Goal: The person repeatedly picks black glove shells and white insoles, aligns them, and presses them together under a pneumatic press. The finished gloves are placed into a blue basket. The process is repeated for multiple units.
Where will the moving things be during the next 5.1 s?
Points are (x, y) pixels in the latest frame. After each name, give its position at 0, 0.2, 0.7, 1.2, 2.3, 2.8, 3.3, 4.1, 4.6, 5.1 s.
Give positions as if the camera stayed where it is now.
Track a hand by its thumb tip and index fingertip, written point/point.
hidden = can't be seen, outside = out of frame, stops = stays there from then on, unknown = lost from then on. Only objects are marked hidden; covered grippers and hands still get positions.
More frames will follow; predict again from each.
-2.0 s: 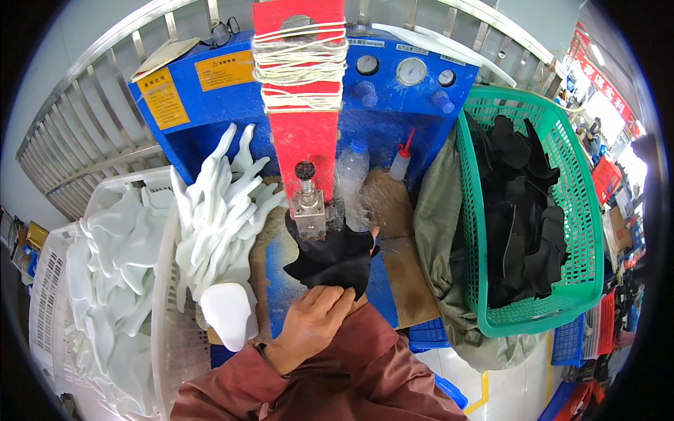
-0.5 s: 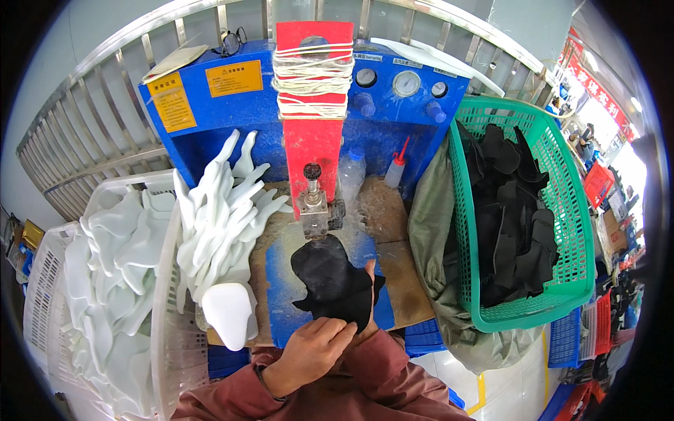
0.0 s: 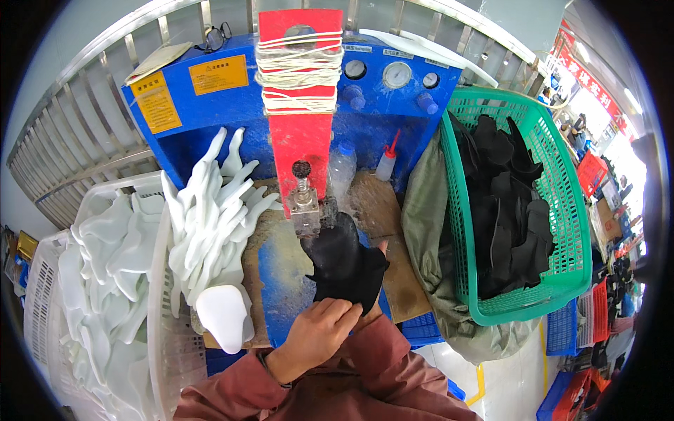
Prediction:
black fabric shell piece: (345, 266) (342, 256) (341, 267) (319, 270) (351, 276) (332, 280) (336, 281) (342, 307) (335, 306) (341, 302)
white foam pad: (222, 315) (222, 315) (222, 315) (222, 315) (229, 316) (230, 316) (251, 325) (313, 299) (308, 296) (310, 283)
left hand: (349, 324)/(357, 307) (343, 312)/(352, 297) (342, 326)/(354, 310) (323, 321)/(334, 310) (218, 313)/(213, 293) (218, 302)/(215, 291) (206, 329)/(205, 320) (289, 279)/(287, 269) (289, 274)/(289, 262) (320, 321)/(330, 305)
right hand: (383, 242)/(337, 227) (377, 231)/(333, 215) (374, 244)/(328, 232) (347, 239)/(302, 236) (365, 260)/(334, 245) (360, 245)/(313, 240) (369, 251)/(321, 242) (353, 280)/(309, 280) (346, 281)/(311, 280) (352, 277)/(313, 276)

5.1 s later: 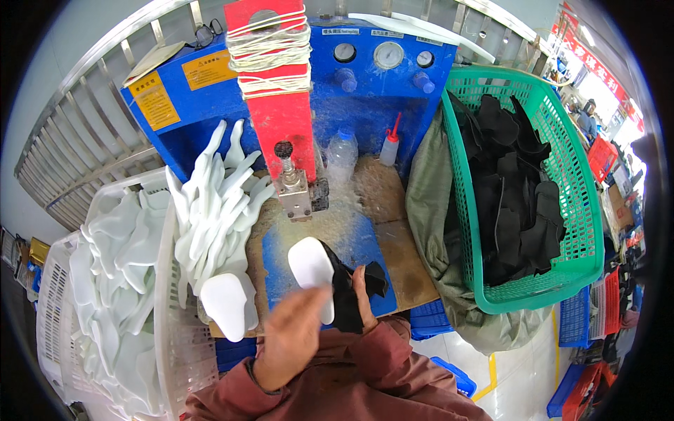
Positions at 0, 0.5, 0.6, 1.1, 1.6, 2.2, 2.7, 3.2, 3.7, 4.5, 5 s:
black fabric shell piece: (343, 288) (339, 295) (339, 296) (363, 299) (368, 302) (363, 303) (361, 303) (364, 300) (424, 365) outside (451, 406)
white foam pad: (312, 269) (306, 272) (306, 273) (328, 275) (327, 280) (329, 279) (327, 279) (334, 266) (420, 341) (473, 399) hidden
left hand: (318, 307)/(327, 290) (313, 293)/(322, 269) (313, 294)/(323, 271) (297, 280)/(291, 266) (301, 278)/(300, 278) (301, 274)/(298, 273) (290, 272)/(283, 261) (365, 303)/(348, 270) (387, 392)/(400, 382) (378, 378)/(388, 371) (386, 383)/(394, 374)
right hand: (354, 263)/(316, 263) (344, 271)/(311, 268) (342, 272)/(312, 268) (378, 267)/(330, 260) (380, 270)/(334, 264) (378, 270)/(333, 263) (375, 269)/(329, 263) (371, 281)/(340, 276) (435, 335)/(415, 341) (473, 400)/(469, 402) (551, 349)/(553, 338)

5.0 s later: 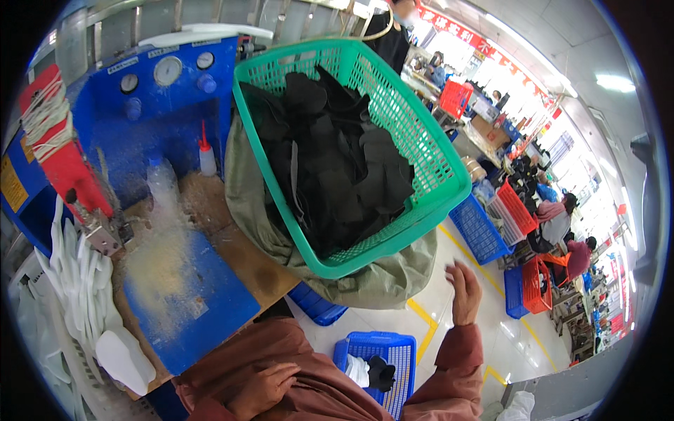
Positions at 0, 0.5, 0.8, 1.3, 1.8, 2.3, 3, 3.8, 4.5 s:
black fabric shell piece: hidden (314, 167) (265, 233) (181, 313) (153, 314) (181, 304) (189, 311) (164, 287) (159, 259)
left hand: (297, 380)/(300, 369) (269, 371)/(273, 358) (239, 364)/(227, 338) (200, 336)/(172, 301) (125, 324)/(128, 312) (181, 337)/(180, 329) (205, 358)/(201, 338) (192, 340)/(190, 322) (184, 311)/(184, 296)
right hand: (456, 277)/(454, 266) (332, 155)/(337, 164) (302, 259)/(298, 236) (206, 350)/(191, 328) (234, 309)/(225, 313) (199, 310)/(184, 308) (214, 277)/(166, 291) (188, 246)/(146, 257) (184, 213)/(146, 209)

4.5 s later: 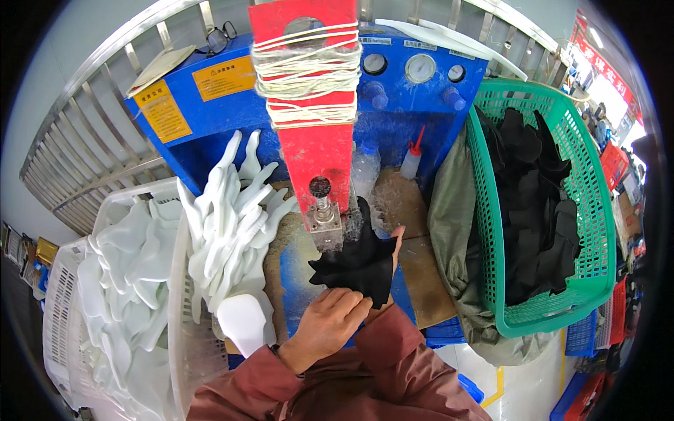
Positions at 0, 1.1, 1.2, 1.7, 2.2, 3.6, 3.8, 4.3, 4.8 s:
black fabric shell piece: (356, 258) (351, 293) (352, 293) (367, 276) (359, 281) (361, 278) (363, 283) (368, 290) (372, 284)
white foam pad: (242, 321) (242, 321) (242, 321) (242, 321) (242, 321) (252, 323) (249, 326) (266, 332) (321, 355)
left hand: (358, 314)/(367, 302) (352, 354)/(362, 340) (354, 354)/(364, 340) (363, 335)/(374, 323) (357, 337)/(368, 328) (239, 308)/(236, 296) (233, 308)/(232, 301) (223, 327)/(220, 322) (272, 335)/(274, 326)
right hand: (403, 224)/(356, 201) (386, 260)/(331, 258) (390, 260)/(335, 257) (410, 245)/(358, 235) (401, 249)/(350, 239) (399, 236)/(349, 221) (401, 244)/(351, 231) (408, 255)/(357, 244) (408, 250)/(359, 237)

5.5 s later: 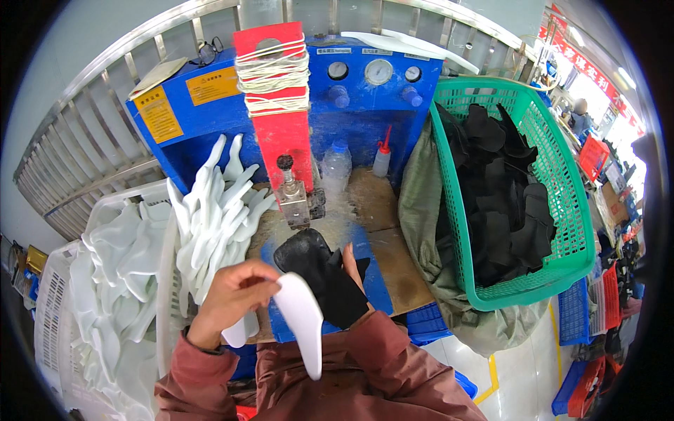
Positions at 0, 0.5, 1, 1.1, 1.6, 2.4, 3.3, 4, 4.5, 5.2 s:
black fabric shell piece: (324, 277) (338, 296) (333, 294) (335, 291) (334, 292) (344, 295) (364, 309) (362, 315) (361, 330) (436, 381)
white foam pad: (301, 318) (306, 280) (303, 281) (306, 278) (307, 274) (314, 269) (329, 281) (333, 283) (317, 282) (424, 356)
left hand: (273, 287)/(272, 281) (283, 262)/(281, 256) (284, 261)/(284, 245) (290, 273)/(298, 253) (306, 289)/(311, 263) (319, 286)/(324, 263) (306, 282)/(304, 283) (305, 282)/(296, 274) (359, 291)/(348, 260) (413, 390)/(421, 369)
right hand: (353, 242)/(302, 242) (347, 258)/(302, 260) (340, 264)/(304, 268) (340, 262)/(303, 265) (343, 262)/(308, 263) (348, 269)/(319, 264) (383, 268)/(334, 263) (388, 270)/(341, 256) (375, 288)/(334, 281) (430, 355)/(421, 360)

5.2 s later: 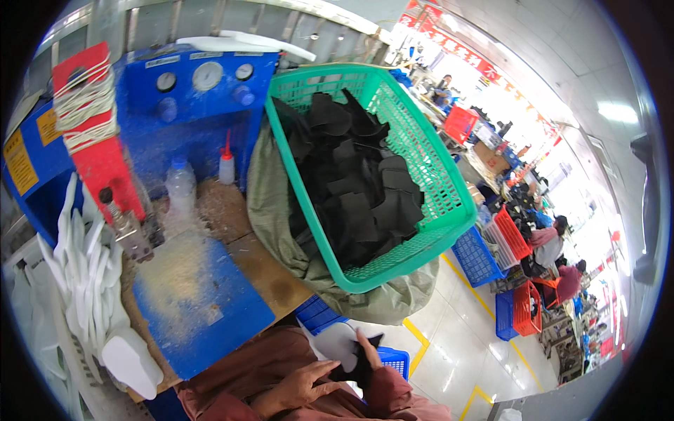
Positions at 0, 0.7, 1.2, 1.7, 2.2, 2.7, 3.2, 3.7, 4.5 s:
black fabric shell piece: (360, 363) (412, 354) (372, 376) stops
white foam pad: (336, 344) (390, 347) hidden hidden hidden hidden hidden hidden hidden
black fabric shell piece: hidden hidden hidden (395, 213) (394, 208) (317, 267) (238, 312) (212, 323) (204, 335)
left hand: (335, 382)/(333, 360) (295, 365)/(299, 357) (295, 368)/(299, 361) (285, 364)/(289, 356) (276, 359)/(280, 349) (277, 340)/(235, 297) (219, 335)/(212, 320) (195, 330)/(191, 324) (200, 356)/(202, 353)
right hand: (342, 341)/(336, 348) (381, 358)/(380, 363) (446, 297)/(444, 293) (402, 220)/(406, 215) (396, 223)/(406, 219) (356, 268)/(355, 277) (271, 314)/(255, 316) (265, 323)/(245, 321) (212, 337)/(198, 348)

